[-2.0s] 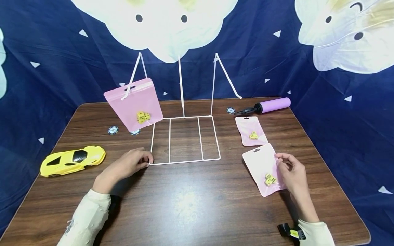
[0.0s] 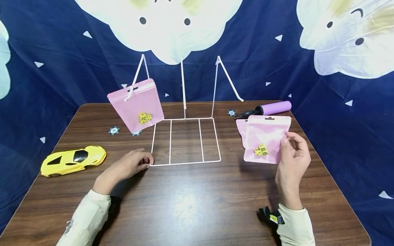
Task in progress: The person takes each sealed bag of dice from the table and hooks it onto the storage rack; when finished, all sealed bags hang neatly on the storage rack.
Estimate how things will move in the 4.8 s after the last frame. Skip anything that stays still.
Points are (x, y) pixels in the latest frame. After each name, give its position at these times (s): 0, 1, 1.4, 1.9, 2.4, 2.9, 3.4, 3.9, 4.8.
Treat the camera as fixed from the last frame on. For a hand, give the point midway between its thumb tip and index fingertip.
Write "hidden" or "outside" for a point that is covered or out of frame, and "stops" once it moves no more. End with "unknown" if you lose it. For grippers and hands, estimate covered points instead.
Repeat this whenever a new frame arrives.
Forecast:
pink sealed bag of yellow dice: (267, 139) (263, 135) (262, 132) (251, 126) (230, 123) (215, 122) (201, 127) (192, 130) (187, 131)
right hand: (280, 136) (278, 129) (277, 126) (268, 118) (246, 116) (232, 115) (219, 119) (209, 120) (203, 122)

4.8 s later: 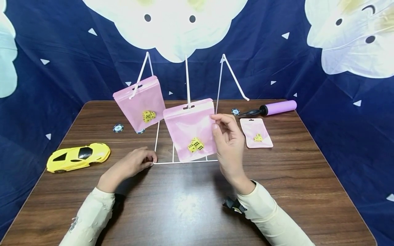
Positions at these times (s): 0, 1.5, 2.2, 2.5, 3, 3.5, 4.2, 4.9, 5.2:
pink sealed bag of yellow dice: (191, 130) (188, 116) stops
right hand: (207, 120) (216, 114) (225, 114) (228, 115) (237, 117) (242, 117) (252, 120) (259, 122) (263, 122)

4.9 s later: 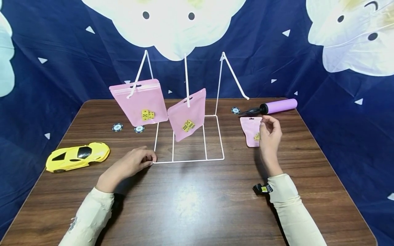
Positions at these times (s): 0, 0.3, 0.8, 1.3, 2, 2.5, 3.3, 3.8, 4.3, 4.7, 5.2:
pink sealed bag of yellow dice: (252, 131) (252, 131) (252, 131) (252, 131) (252, 131) (255, 132) (257, 132) (258, 132) (260, 129) (264, 125) (266, 122)
right hand: (259, 120) (263, 121) (269, 124) (270, 128) (265, 134) (263, 136) (265, 136) (267, 134) (270, 132) (274, 130) (277, 127)

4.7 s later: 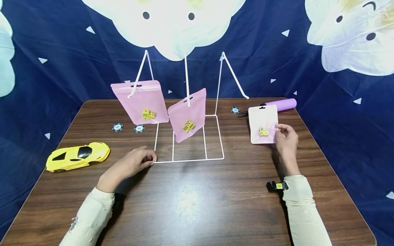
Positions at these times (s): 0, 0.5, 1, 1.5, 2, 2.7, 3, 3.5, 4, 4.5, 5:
pink sealed bag of yellow dice: (263, 124) (266, 121) (270, 116) (273, 112) (273, 109) (277, 107) (280, 107) (281, 109) (277, 111) (265, 114) (254, 119)
right hand: (274, 129) (277, 126) (281, 124) (283, 121) (284, 117) (287, 116) (290, 117) (290, 117) (288, 119) (277, 123) (269, 128)

